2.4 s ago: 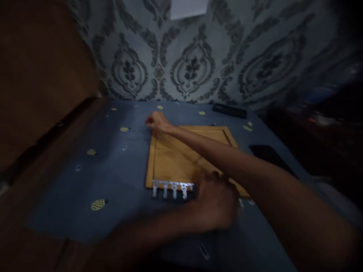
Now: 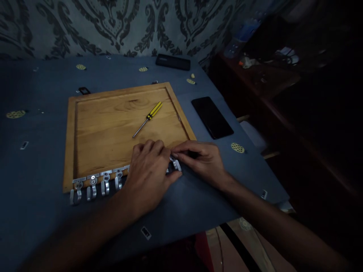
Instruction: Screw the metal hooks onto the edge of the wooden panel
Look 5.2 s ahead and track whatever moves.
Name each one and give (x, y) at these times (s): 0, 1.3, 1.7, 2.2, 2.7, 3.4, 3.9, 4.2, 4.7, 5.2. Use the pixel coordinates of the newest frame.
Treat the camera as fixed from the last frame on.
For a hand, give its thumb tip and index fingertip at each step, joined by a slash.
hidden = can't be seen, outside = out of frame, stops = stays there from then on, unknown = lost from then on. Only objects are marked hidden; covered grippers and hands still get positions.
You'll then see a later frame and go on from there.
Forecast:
yellow and black screwdriver: (149, 117) (149, 117) (149, 117) (149, 117) (161, 113) (229, 128) (206, 139) (205, 139) (205, 144) (202, 145)
right hand: (172, 153)/(169, 152) (177, 157)/(171, 153) (176, 162)/(169, 155) (163, 114)/(157, 105) (160, 103)/(160, 103) (227, 116)/(223, 110) (205, 133)/(205, 126) (201, 135)/(202, 126) (196, 141)/(203, 132) (190, 145)/(201, 124)

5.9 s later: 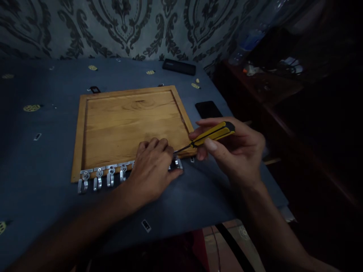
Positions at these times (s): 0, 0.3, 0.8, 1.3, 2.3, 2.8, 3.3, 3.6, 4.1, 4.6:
yellow and black screwdriver: (204, 138) (202, 147) (205, 139) (203, 139) (209, 137) (208, 137) (206, 138) (215, 139) (209, 141) (197, 142)
right hand: (196, 141)/(199, 126) (187, 153)/(195, 143) (197, 135)/(202, 139) (188, 140)/(200, 141) (190, 137)/(202, 144) (190, 136)/(206, 146) (192, 136)/(205, 145) (202, 132)/(210, 140) (195, 135)/(204, 142) (190, 144)/(189, 118)

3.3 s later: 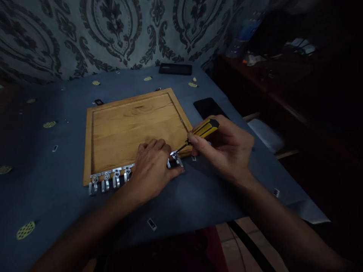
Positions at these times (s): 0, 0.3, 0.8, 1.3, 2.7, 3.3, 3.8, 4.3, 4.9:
yellow and black screwdriver: (197, 136) (202, 136) (198, 138) (185, 140) (195, 141) (189, 143) (185, 140) (184, 138) (195, 138)
right hand: (185, 135)/(199, 143) (192, 130)/(201, 138) (186, 134)/(196, 140) (180, 143)/(177, 120) (191, 133)/(202, 140) (176, 142)/(191, 143) (179, 137)/(179, 129) (182, 135)/(177, 128) (181, 136)/(201, 137)

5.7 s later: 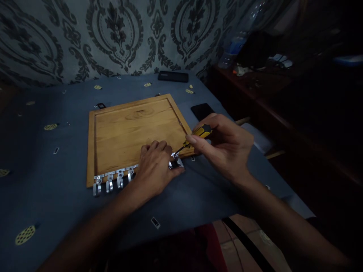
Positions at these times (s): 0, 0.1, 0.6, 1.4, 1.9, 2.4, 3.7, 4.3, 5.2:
yellow and black screwdriver: (194, 138) (194, 139) (190, 140) (202, 135) (197, 138) (190, 138) (197, 142) (191, 140) (207, 135)
right hand: (181, 138)/(197, 138) (181, 137)/(198, 139) (186, 143)/(182, 136) (191, 129)/(201, 131) (187, 133)/(198, 138) (186, 140)/(184, 127) (190, 140)/(201, 137) (184, 144)/(182, 131) (203, 127)/(209, 123)

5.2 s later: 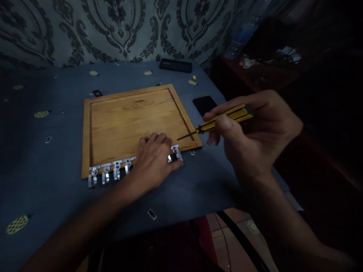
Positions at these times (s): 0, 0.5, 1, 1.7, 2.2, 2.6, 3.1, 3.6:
yellow and black screwdriver: (213, 125) (198, 131) (193, 132) (195, 135) (202, 135) (199, 133) (194, 132) (194, 134)
right hand: (209, 116)/(216, 112) (189, 130)/(196, 127) (191, 134)/(189, 120) (184, 138)/(197, 129) (193, 134)/(209, 126) (190, 133)/(204, 128) (187, 138)/(186, 123) (183, 142)/(191, 135)

